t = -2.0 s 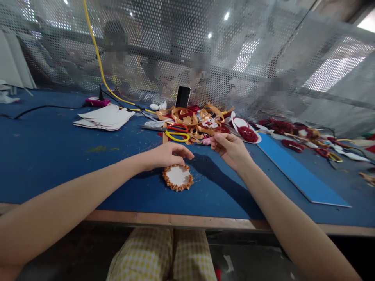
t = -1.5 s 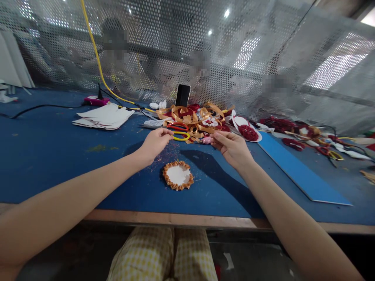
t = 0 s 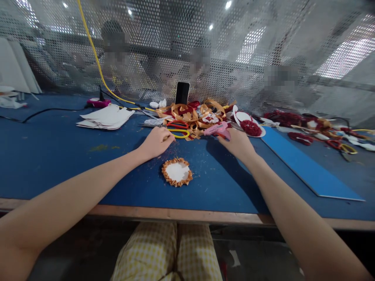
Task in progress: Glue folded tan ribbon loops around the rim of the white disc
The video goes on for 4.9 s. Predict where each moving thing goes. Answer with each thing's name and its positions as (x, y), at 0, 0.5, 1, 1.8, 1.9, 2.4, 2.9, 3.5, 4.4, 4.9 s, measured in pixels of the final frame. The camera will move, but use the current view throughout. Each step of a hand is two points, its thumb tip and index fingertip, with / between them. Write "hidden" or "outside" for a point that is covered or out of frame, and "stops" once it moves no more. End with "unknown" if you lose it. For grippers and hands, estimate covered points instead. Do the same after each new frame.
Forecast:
short tan ribbon piece: (166, 138) hidden hidden (192, 148) stops
pink hot glue gun: (218, 130) (216, 128) (217, 128) (209, 133) (209, 134) (208, 133) (208, 132) (205, 128) hidden hidden
left hand: (174, 137)/(174, 143) (174, 138)/(174, 145) (175, 138)/(174, 146) (181, 147)/(188, 149) (183, 147)/(189, 151) stops
right hand: (218, 137)/(223, 138) (220, 136)/(222, 134) (220, 135)/(223, 129) (213, 141)/(214, 131) (213, 142)/(214, 133) (213, 141)/(215, 138) (215, 138)/(214, 132) (217, 133)/(211, 122) (198, 150)/(197, 148) (196, 148)/(195, 149)

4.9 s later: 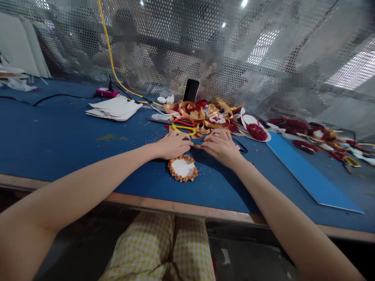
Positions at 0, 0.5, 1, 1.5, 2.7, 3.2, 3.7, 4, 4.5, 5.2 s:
short tan ribbon piece: (197, 146) (196, 146) (198, 138) (197, 142) (198, 145) (198, 145) (203, 142) stops
left hand: (189, 147)/(194, 148) (189, 147)/(194, 148) (188, 135)/(188, 140) (198, 145)/(199, 148) (197, 145)/(197, 146) (197, 146)/(196, 148) (203, 149)/(201, 144) (205, 147)/(203, 143) (204, 146)/(201, 143) (203, 145)/(203, 139)
right hand: (202, 147)/(200, 147) (202, 148)/(199, 149) (206, 140)/(204, 142) (204, 144)/(201, 144) (201, 149)/(197, 149) (202, 147)/(200, 148) (206, 144)/(206, 144) (207, 144)/(211, 145) (206, 143)/(213, 146) (206, 143)/(209, 141)

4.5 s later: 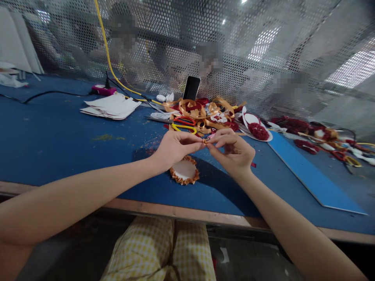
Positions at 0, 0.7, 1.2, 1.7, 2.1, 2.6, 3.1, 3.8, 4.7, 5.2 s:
left hand: (206, 147)/(203, 144) (206, 146)/(205, 139) (205, 145)/(204, 142) (206, 145)/(205, 140) (205, 146)/(207, 143) (201, 146)/(204, 145) (199, 148)/(204, 135) (207, 148)/(204, 146) (206, 148)/(205, 146) (203, 143)/(199, 145)
right hand: (209, 144)/(216, 148) (208, 143)/(211, 142) (205, 144)/(204, 140) (207, 144)/(204, 143) (208, 144)/(204, 144) (205, 146)/(203, 146) (205, 143)/(201, 145) (206, 145)/(202, 146) (208, 147)/(209, 148) (214, 145)/(207, 144)

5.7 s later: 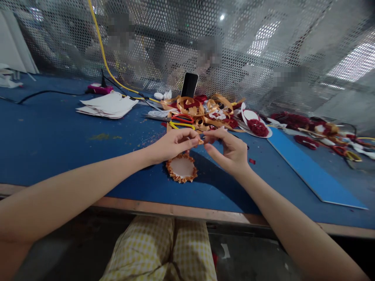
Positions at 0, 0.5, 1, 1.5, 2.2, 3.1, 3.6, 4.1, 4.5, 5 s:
short tan ribbon piece: (201, 141) (198, 141) (201, 141) (199, 139) (195, 139) (192, 124) hidden hidden hidden (191, 120)
scissors with red and yellow handles: (173, 120) (173, 120) (173, 120) (173, 120) (173, 120) (218, 123) (212, 137) (209, 139) (209, 140) (214, 139)
left hand: (206, 141)/(197, 145) (202, 143)/(194, 148) (205, 144)/(193, 148) (200, 141)/(193, 146) (197, 142)/(191, 145) (193, 122)/(187, 122) (192, 124)/(188, 122) (193, 127)/(191, 123) (194, 128)/(193, 124) (194, 125)/(193, 125)
right hand: (205, 145)/(202, 135) (209, 147)/(201, 139) (212, 143)/(203, 137) (212, 141)/(203, 137) (192, 127)/(187, 126) (207, 126)/(217, 126) (197, 150)/(212, 133) (195, 152)/(213, 137) (194, 153)/(214, 140) (201, 154)/(214, 137)

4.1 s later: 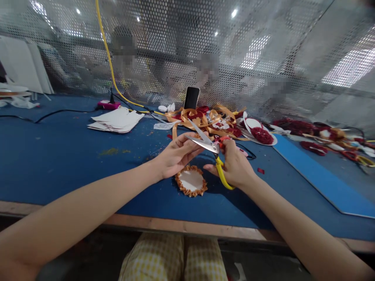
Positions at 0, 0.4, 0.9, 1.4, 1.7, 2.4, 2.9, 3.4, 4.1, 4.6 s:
short tan ribbon piece: hidden hidden (198, 135) (199, 136) (199, 137) (200, 139) (198, 138) (192, 140) (200, 144) (193, 158)
scissors with red and yellow handles: (216, 151) (216, 152) (221, 151) (221, 151) (221, 152) (225, 149) (225, 142) (172, 133) (175, 135) (175, 135)
left hand: (200, 141)/(198, 137) (201, 142)/(200, 138) (202, 140)/(200, 139) (202, 145)/(198, 145) (202, 146)/(196, 146) (201, 142)/(196, 144) (196, 137)/(194, 138) (196, 138)/(193, 140) (205, 146)/(196, 151) (195, 162)/(193, 161)
right hand: (202, 165)/(219, 148) (202, 165)/(220, 151) (210, 167)/(220, 148) (210, 165)/(223, 146) (209, 165)/(222, 146) (209, 162)/(228, 150) (212, 148)/(227, 143) (181, 138)/(183, 137) (217, 145)/(214, 146) (229, 147)/(235, 146)

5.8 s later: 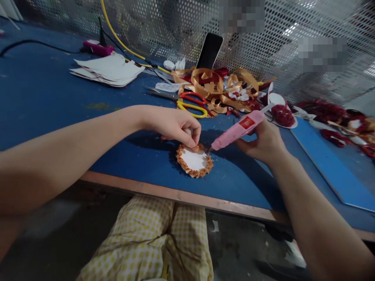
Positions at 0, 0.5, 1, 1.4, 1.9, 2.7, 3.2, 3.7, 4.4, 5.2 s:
short tan ribbon piece: (196, 148) (196, 148) (196, 148) (196, 148) (196, 147) (209, 140) (212, 134) (213, 137) (207, 151) (207, 151)
pink hot glue gun: (240, 129) (237, 129) (237, 128) (237, 129) (238, 129) (243, 111) (238, 118) stops
left hand: (192, 144)/(199, 130) (196, 123)/(195, 114) (194, 144)/(197, 133) (193, 152)/(194, 149) (191, 151)/(192, 148) (209, 144)/(204, 144) (212, 140)/(208, 139) (210, 142)/(207, 142) (195, 159)/(202, 147) (195, 158)/(200, 147)
right hand: (234, 137)/(239, 128) (233, 137)/(237, 129) (235, 136)/(237, 130) (235, 136)/(238, 131) (236, 133)/(235, 121) (241, 123)/(252, 111) (216, 138)/(216, 137) (215, 136)/(214, 139) (210, 150)/(210, 153) (209, 152)/(209, 151)

